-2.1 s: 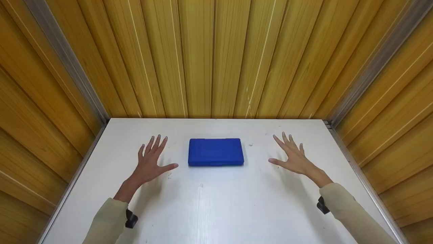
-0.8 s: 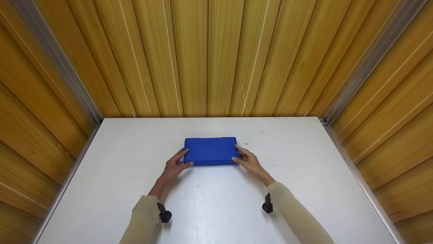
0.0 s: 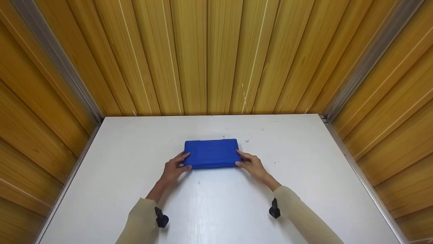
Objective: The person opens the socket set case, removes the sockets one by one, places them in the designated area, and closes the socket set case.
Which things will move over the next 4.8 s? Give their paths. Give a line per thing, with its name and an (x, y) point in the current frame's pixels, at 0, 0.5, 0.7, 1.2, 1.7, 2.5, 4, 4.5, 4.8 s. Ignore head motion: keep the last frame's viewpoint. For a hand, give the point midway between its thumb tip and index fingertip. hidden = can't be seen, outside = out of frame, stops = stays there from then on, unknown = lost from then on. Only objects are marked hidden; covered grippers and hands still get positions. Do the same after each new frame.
blue plastic socket set case: (212, 154) (213, 159) (213, 159) (213, 156) (216, 157) (214, 154) (213, 159) (212, 160) (213, 163)
right hand: (240, 159) (242, 165) (243, 164) (243, 159) (247, 156) (226, 158) (244, 160) (242, 164) (243, 168)

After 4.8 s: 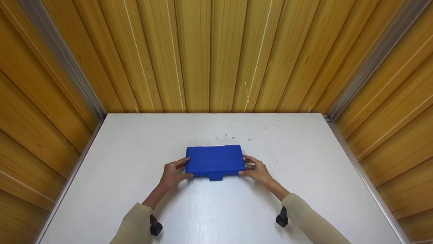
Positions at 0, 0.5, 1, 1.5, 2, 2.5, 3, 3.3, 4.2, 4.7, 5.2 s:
blue plastic socket set case: (215, 161) (216, 162) (216, 163) (215, 163) (214, 166) (214, 161) (214, 161) (214, 162) (208, 168) stops
small metal bit socket: hidden hidden hidden hidden hidden (188, 140) (190, 141) (190, 142) (183, 147) stops
small metal bit socket: hidden hidden hidden hidden hidden (194, 140) (195, 141) (195, 142) (188, 147) stops
small metal bit socket: hidden hidden hidden hidden hidden (200, 141) (199, 141) (200, 142) (193, 147) stops
left hand: (194, 168) (196, 166) (198, 168) (197, 169) (193, 155) (193, 162) (193, 168) (193, 171) (184, 178) stops
right hand: (245, 166) (245, 166) (245, 167) (244, 167) (243, 158) (243, 144) (241, 158) (241, 160) (238, 168) stops

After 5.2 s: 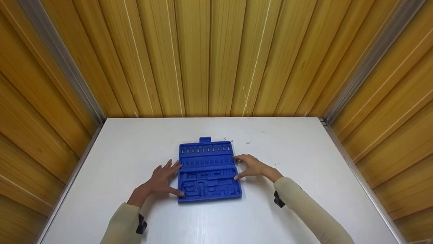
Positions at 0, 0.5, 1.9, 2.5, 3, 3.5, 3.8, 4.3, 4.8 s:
small metal bit socket: (183, 151) (183, 150) (183, 151) (184, 150) (195, 153) (220, 148) (233, 149) (242, 153) (243, 156)
right hand: (238, 170) (216, 151) (185, 154) (187, 154) (198, 154) (222, 151) (235, 152) (245, 156) (246, 158)

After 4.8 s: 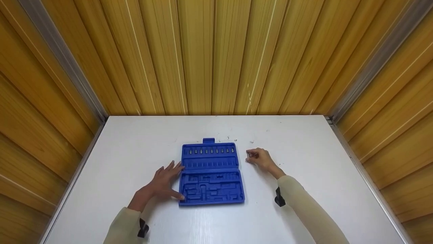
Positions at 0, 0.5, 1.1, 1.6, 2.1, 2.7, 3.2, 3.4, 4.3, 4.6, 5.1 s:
small metal bit socket: (191, 152) (191, 152) (191, 152) (191, 152) (191, 152) (191, 152) (191, 152) (191, 151) (191, 152) (193, 152) (210, 154)
right hand: (251, 158) (250, 157) (250, 158) (251, 157) (240, 152) (202, 151) (194, 152) (194, 152) (194, 156) (197, 156) (211, 154)

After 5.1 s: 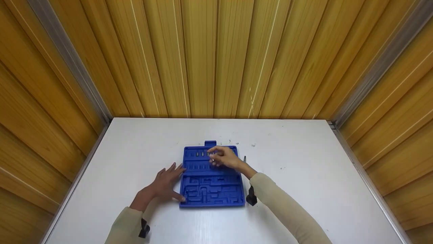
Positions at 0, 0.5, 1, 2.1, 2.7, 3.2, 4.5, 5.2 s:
small metal bit socket: (211, 156) (233, 155) (248, 155) (251, 159) stops
right hand: (213, 157) (234, 157) (250, 158) (253, 161) (254, 160) (244, 154) (200, 153) (200, 155)

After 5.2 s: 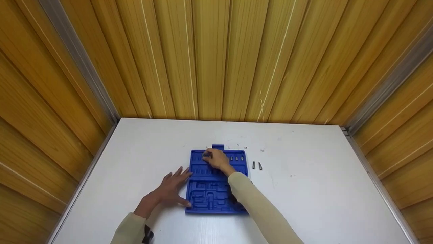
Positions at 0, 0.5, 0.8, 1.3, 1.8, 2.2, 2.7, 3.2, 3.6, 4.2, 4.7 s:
small metal bit socket: (204, 157) (207, 158) (210, 161) (219, 160) (231, 159) (242, 161) (255, 162) (263, 163) stops
right hand: (207, 160) (209, 162) (212, 162) (221, 162) (232, 161) (244, 164) (257, 165) (265, 166) stops

